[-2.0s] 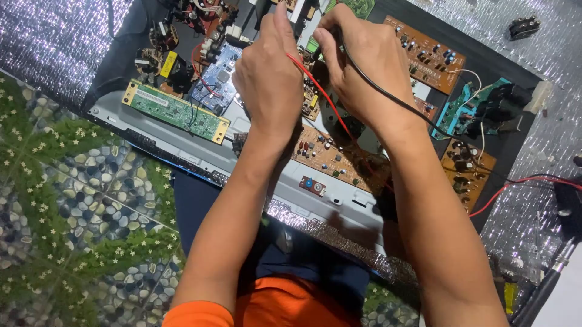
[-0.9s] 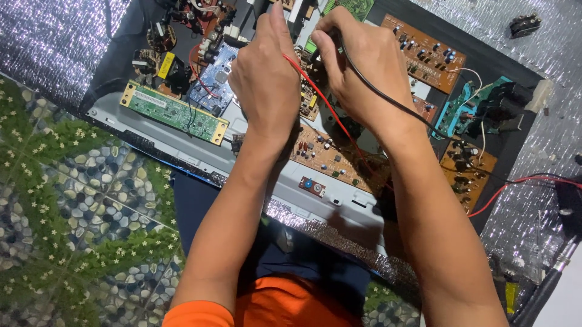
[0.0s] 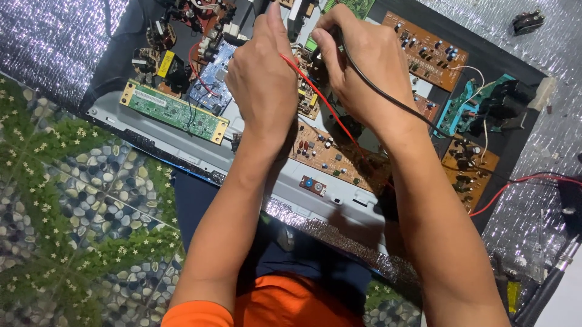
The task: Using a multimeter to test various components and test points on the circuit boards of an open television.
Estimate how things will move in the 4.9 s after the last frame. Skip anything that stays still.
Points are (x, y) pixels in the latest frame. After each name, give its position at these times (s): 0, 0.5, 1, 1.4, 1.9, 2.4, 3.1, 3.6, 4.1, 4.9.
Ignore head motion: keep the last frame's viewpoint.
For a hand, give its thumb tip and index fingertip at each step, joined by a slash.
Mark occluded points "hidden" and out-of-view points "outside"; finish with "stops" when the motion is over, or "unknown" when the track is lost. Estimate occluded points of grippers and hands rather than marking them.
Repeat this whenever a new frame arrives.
red multimeter probe: (286, 58) (288, 59) (289, 58) (289, 59) (292, 56) (297, 59) (301, 58) (297, 59) (302, 64) (301, 66)
black multimeter probe: (331, 39) (330, 42) (331, 39) (333, 38) (340, 33) (339, 32) (328, 17) (334, 25) (357, 39) (347, 47)
left hand: (276, 18)/(273, 26) (275, 17)/(276, 34) (276, 18)/(275, 29) (275, 19)/(274, 31) (278, 16)/(281, 28) (290, 20)/(291, 35) (290, 19)/(290, 35) (289, 21)/(289, 41) (292, 21)/(292, 34) (291, 22)/(288, 34)
right hand: (320, 31)/(325, 31) (320, 36)/(325, 35) (321, 32)/(325, 34) (321, 30)/(326, 33) (327, 29)/(332, 28) (324, 28)/(331, 28) (318, 20)/(325, 16) (321, 23)/(326, 15) (342, 34)/(348, 36) (338, 45)/(340, 46)

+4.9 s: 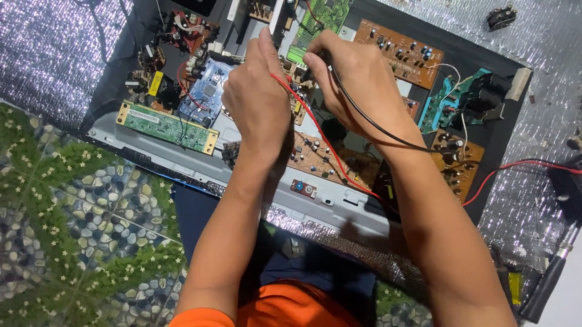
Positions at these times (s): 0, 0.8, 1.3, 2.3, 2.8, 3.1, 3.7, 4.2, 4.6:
left hand: (267, 39)/(267, 50) (263, 38)/(265, 52) (262, 40)/(263, 46) (256, 25)/(271, 69) (256, 31)/(270, 78) (259, 29)/(271, 76) (261, 28)/(276, 74) (271, 27)/(277, 74) (267, 28)/(276, 76)
right hand: (312, 58)/(314, 58) (309, 57)/(311, 57) (308, 59)/(310, 59) (320, 46)/(313, 52) (319, 51)/(312, 56) stops

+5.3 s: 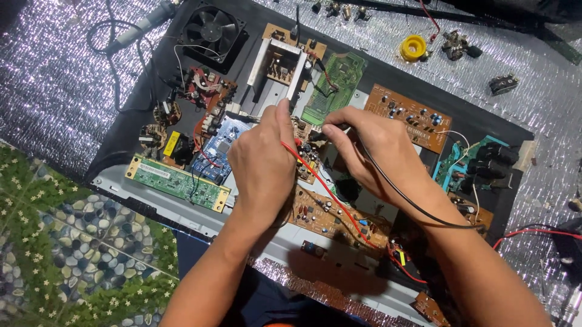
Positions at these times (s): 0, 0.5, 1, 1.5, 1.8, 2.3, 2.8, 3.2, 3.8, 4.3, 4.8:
red multimeter probe: (294, 144) (293, 143) (290, 144) (304, 140) (311, 142) (310, 141) (311, 142) (310, 145) (312, 143) (310, 145) (312, 149)
black multimeter probe: (335, 129) (332, 129) (334, 129) (346, 128) (345, 128) (346, 129) (347, 131) (343, 136) (344, 137) (349, 141) (349, 136)
left hand: (281, 100)/(286, 141) (281, 102)/(286, 140) (275, 102)/(282, 142) (294, 99)/(296, 138) (309, 100)/(304, 135) (306, 100)/(307, 135) (305, 106)/(306, 119) (305, 108)/(304, 121) (308, 109)/(305, 114) (302, 113)/(302, 124) (303, 117)/(303, 132)
right hand: (331, 126)/(324, 126) (330, 127)/(321, 128) (331, 126)/(323, 127) (343, 125)/(336, 126) (342, 124)/(336, 127) (342, 126)/(335, 128) (342, 131)/(344, 128) (341, 135)/(341, 131) (342, 137)/(342, 132) (345, 141)/(346, 137) (345, 136)/(344, 132)

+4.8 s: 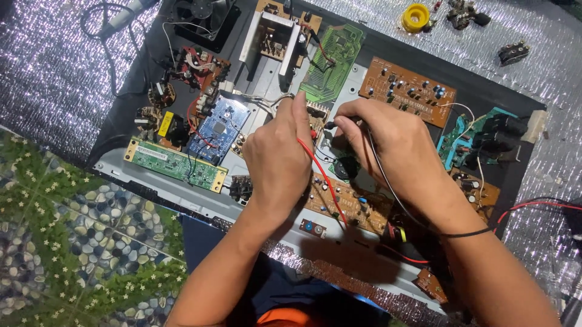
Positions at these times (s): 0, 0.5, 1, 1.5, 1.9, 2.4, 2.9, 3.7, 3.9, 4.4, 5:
red multimeter probe: (309, 135) (308, 136) (296, 135) (289, 137) (291, 142) (296, 153) (335, 167) (384, 178) (390, 180) (390, 189) (385, 182)
black multimeter probe: (346, 121) (348, 121) (347, 123) (339, 123) (358, 125) (420, 133) (437, 140) (450, 172) (443, 180) (440, 187) (428, 185)
left hand: (298, 102)/(299, 118) (296, 103)/(297, 112) (278, 101)/(281, 118) (268, 108)/(273, 105) (270, 112)/(276, 127) (277, 126)/(281, 141) (333, 124)/(336, 121) (383, 142)/(375, 166) (391, 147)/(381, 169) (396, 161)/(378, 177) (392, 155)/(375, 167)
right hand: (342, 120)/(342, 116) (344, 121)/(343, 117) (343, 123)/(342, 116) (333, 123)/(333, 119) (354, 121)/(349, 115) (431, 130)/(430, 124) (451, 138)/(451, 133) (460, 169)/(446, 165) (448, 177)/(434, 172) (444, 182)/(433, 176) (431, 184)/(424, 176)

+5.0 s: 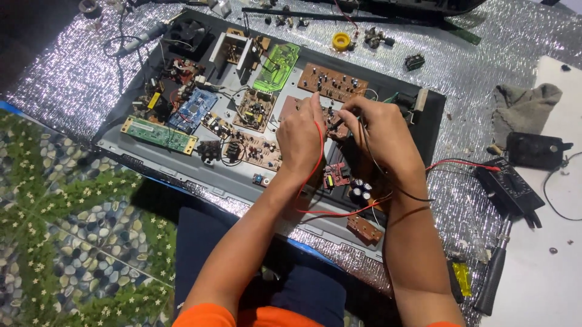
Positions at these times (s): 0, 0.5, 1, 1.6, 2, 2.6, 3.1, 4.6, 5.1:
black multimeter probe: (346, 117) (346, 115) (343, 116) (344, 117) (342, 116) (342, 116) (351, 107) stops
left hand: (316, 95)/(314, 119) (315, 96)/(312, 119) (308, 95)/(312, 122) (309, 97)/(312, 122) (309, 96)/(310, 123) (304, 93)/(310, 120) (318, 90)/(316, 116) (322, 92)/(323, 107) (325, 97)/(321, 102)
right hand: (346, 112)/(344, 113) (345, 109)/(343, 110) (345, 113)/(342, 114) (343, 112)/(342, 111) (343, 112)/(340, 111) (342, 111)/(339, 112) (351, 102)/(348, 104) (353, 103)/(354, 100) (352, 102)/(355, 101)

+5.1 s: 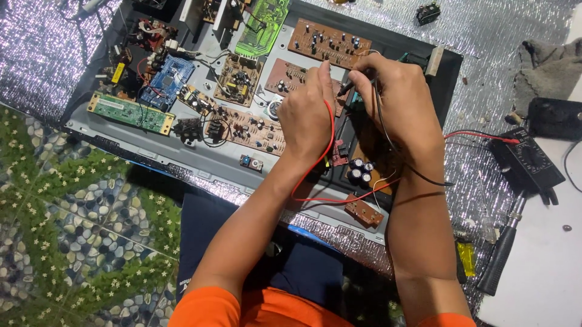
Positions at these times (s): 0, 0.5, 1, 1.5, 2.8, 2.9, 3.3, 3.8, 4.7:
red multimeter probe: (330, 103) (329, 98) (320, 85) (322, 89) (312, 88) (315, 88) (317, 87) (308, 77) (313, 82)
black multimeter probe: (354, 80) (354, 77) (353, 70) (350, 73) (347, 76) (348, 76) (346, 76) stops
left hand: (323, 70)/(320, 77) (320, 71)/(319, 69) (312, 60)/(311, 70) (313, 60)/(311, 69) (324, 62)/(312, 81) (331, 65)/(315, 81) (324, 62)/(316, 79) (321, 50)/(310, 68) (323, 57)/(312, 73)
right hand: (355, 75)/(359, 74) (355, 72)/(357, 69) (354, 65)/(357, 63) (351, 71)/(354, 66) (350, 73)/(351, 68) (349, 73)/(351, 68) (349, 72)/(351, 67) (348, 67)/(353, 64) (344, 71)/(346, 66)

